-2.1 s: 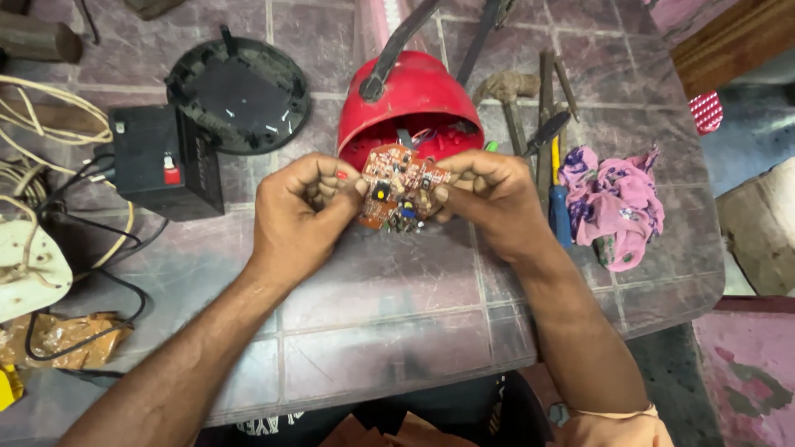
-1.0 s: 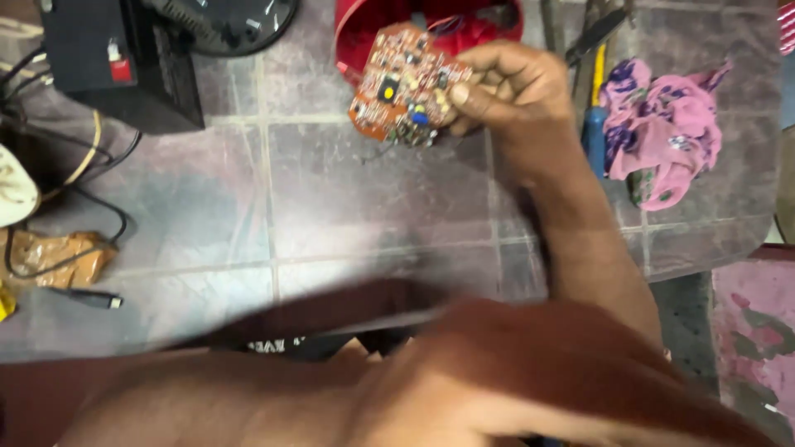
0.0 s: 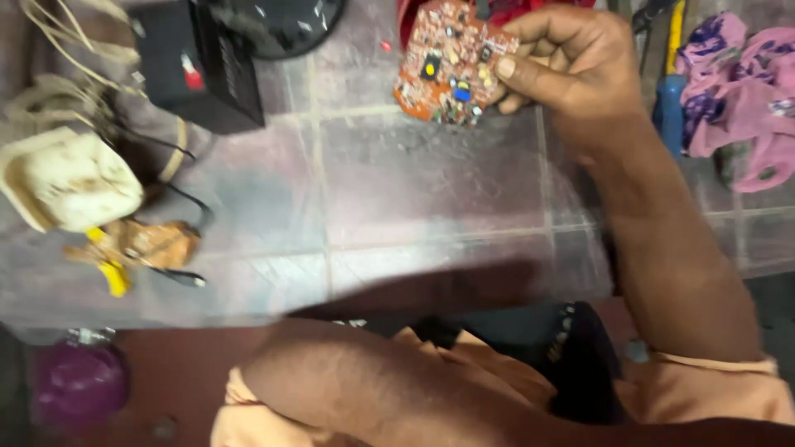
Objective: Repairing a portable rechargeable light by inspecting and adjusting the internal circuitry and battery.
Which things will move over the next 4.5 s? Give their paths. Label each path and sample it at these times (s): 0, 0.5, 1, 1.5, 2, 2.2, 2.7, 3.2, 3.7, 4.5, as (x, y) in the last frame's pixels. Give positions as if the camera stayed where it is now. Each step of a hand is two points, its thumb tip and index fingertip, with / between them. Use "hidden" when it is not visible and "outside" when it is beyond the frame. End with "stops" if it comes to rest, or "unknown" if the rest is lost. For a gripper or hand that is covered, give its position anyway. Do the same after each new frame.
orange and green circuit board with wires: (450, 65) (455, 67) (444, 72) (450, 66) (449, 71) (459, 71) (475, 69) (477, 62) (482, 70) (490, 60)
left hand: (414, 198)/(421, 182) (423, 198)/(432, 184) (422, 214)/(430, 200) outside (599, 270)/(613, 246) (396, 42)/(392, 40) (414, 77)/(422, 74) (418, 82)/(423, 66) (422, 85)/(429, 66) (423, 83)/(432, 63)
right hand: (504, 59)/(501, 41) (508, 66)/(501, 43) (492, 68)/(484, 48) (502, 67)/(493, 45) (502, 70)/(491, 47) (507, 68)/(497, 48) (530, 55)/(518, 33) (532, 58)/(523, 28) (538, 55)/(535, 32) (575, 38)/(559, 8)

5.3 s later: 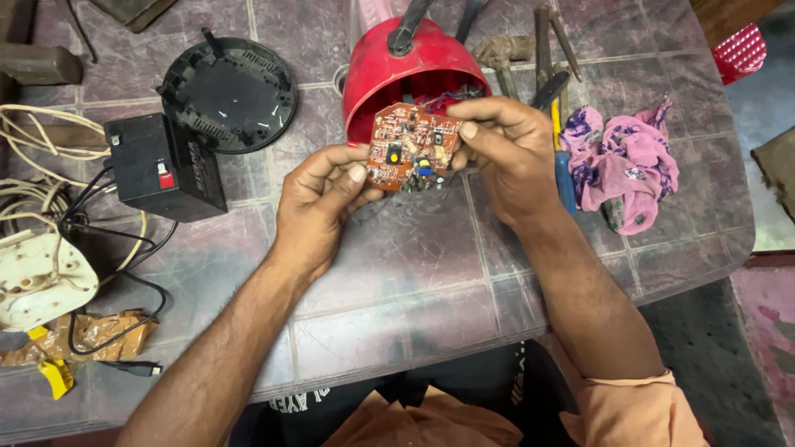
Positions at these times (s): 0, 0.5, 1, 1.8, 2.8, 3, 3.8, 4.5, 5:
orange and green circuit board with wires: (412, 149) (407, 147) (423, 126) (395, 181) (406, 195) (404, 196) (413, 193) (412, 203) (416, 201)
red lamp housing: (417, 77) (417, 77) (417, 77) (417, 77) (417, 77) (371, 100) (399, 93) (411, 99) (411, 99)
flat dark gray strip: (407, 97) (407, 97) (407, 97) (407, 97) (407, 97) (376, 136) (412, 110) (446, 99) (408, 120)
left hand: (358, 173)/(365, 154) (357, 180)/(359, 133) (374, 191)/(365, 129) (382, 193)/(381, 161) (408, 235)/(391, 167) (412, 244)/(396, 175) (402, 222)/(398, 170) (405, 237)/(414, 188) (401, 232)/(409, 187)
right hand: (467, 129)/(454, 114) (456, 146)/(440, 114) (467, 131)/(460, 115) (421, 200)/(422, 178) (421, 159)/(417, 135) (408, 169)/(398, 147) (431, 129)/(432, 117) (465, 119)/(464, 105) (431, 153)/(413, 146)

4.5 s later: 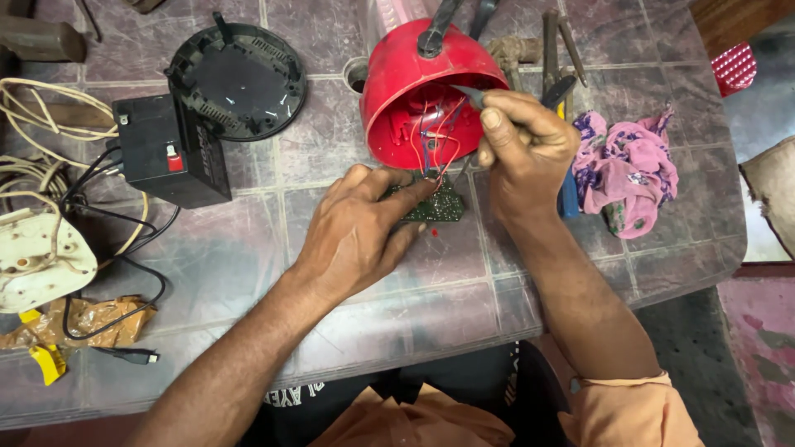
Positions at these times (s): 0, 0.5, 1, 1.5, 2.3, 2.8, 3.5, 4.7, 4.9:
orange and green circuit board with wires: (429, 199) (433, 198) (439, 194) (436, 196) (434, 194) (427, 193) (421, 188) (424, 179) (419, 180)
flat dark gray strip: (472, 96) (432, 114) (423, 121) stops
left hand: (419, 233)/(432, 184) (415, 228)/(426, 182) (410, 222)/(428, 190) (394, 217)/(419, 187) (384, 208)/(414, 186) (396, 212)/(376, 180) (425, 228)/(405, 184) (402, 205)/(406, 162) (392, 203)/(397, 168)
right hand: (487, 117)/(487, 103) (452, 149)/(435, 141) (464, 169)/(432, 124) (474, 180)/(461, 122) (478, 187)/(470, 163) (467, 221)/(464, 207) (474, 209)/(458, 176) (472, 172)/(468, 153) (471, 186)/(462, 167)

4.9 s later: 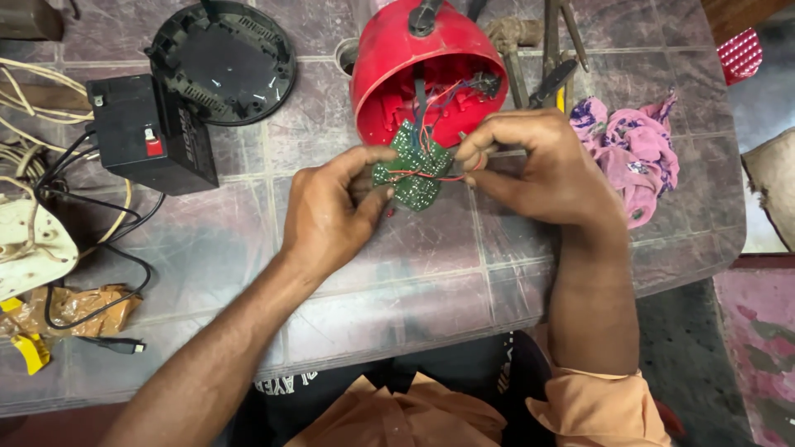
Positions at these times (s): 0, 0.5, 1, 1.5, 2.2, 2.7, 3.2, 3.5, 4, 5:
orange and green circuit board with wires: (415, 168) (410, 168) (408, 166) (407, 167) (408, 166) (409, 168) (404, 162) (407, 169) (411, 174) (402, 179)
left hand: (387, 191)/(393, 156) (377, 187)/(379, 149) (378, 190)/(380, 150) (377, 191)/(378, 150) (377, 190)/(378, 151) (377, 190)/(379, 153) (428, 216)/(432, 181) (434, 218)/(439, 208) (456, 247)/(445, 239) (378, 195)/(379, 163)
right hand: (468, 175)/(460, 156) (466, 210)/(466, 199) (438, 215)/(441, 193) (456, 162)/(461, 157) (481, 167)/(486, 152) (479, 223)/(453, 191) (466, 172)/(463, 158) (467, 175)/(466, 156) (477, 145)/(475, 119) (457, 242)/(440, 209)

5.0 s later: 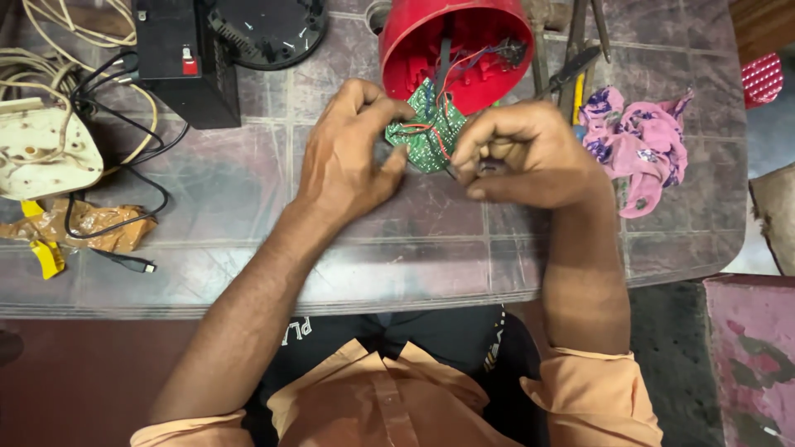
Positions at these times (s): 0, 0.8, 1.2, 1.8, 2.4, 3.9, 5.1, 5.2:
orange and green circuit board with wires: (426, 129) (428, 127) (427, 132) (428, 129) (432, 130) (426, 144) (445, 146) (446, 147)
left hand: (399, 146)/(405, 111) (405, 151)/(392, 114) (405, 151)/(391, 115) (396, 136)/(393, 126) (387, 130)/(389, 123) (385, 142)/(400, 128) (452, 90)/(443, 36) (452, 83)/(435, 31)
right hand: (472, 197)/(461, 161) (421, 256)/(395, 224) (479, 138)/(482, 127) (461, 128)/(459, 115) (448, 126)/(460, 105) (461, 103)/(466, 63) (465, 129)/(452, 111) (462, 129)/(450, 111)

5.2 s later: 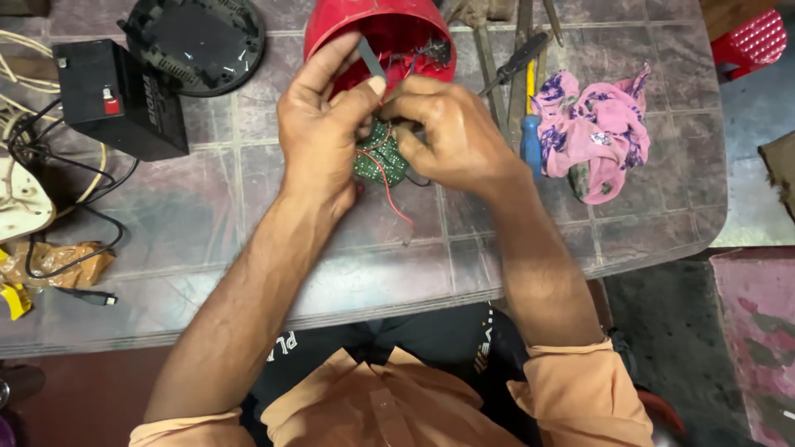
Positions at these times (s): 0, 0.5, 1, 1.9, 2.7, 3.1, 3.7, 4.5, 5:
orange and green circuit board with wires: (381, 151) (380, 159) (380, 155) (356, 152) (359, 151) (358, 151) (369, 150) (419, 147) (391, 146)
red lamp housing: (380, 37) (376, 40) (381, 54) (381, 54) (381, 54) (381, 54) (389, 52) (423, 45) (404, 42)
flat dark gray strip: (371, 60) (380, 54) (357, 111) (99, 121) hidden hidden (164, 202) stops
left hand: (380, 87)/(359, 37) (374, 99)/(360, 32) (334, 164)/(336, 131) (99, 139)/(68, 100) (136, 155)/(73, 115) (156, 146)/(79, 99) (332, 75)/(312, 8) (364, 99)/(312, 24) (350, 91)/(291, 13)
right hand: (400, 131)/(386, 115) (395, 133)/(386, 117) (393, 135)/(389, 117) (388, 134)/(381, 116) (389, 135)/(384, 117) (388, 136)/(382, 118) (470, 62)/(471, 51) (481, 44)/(476, 12) (461, 56)/(465, 20)

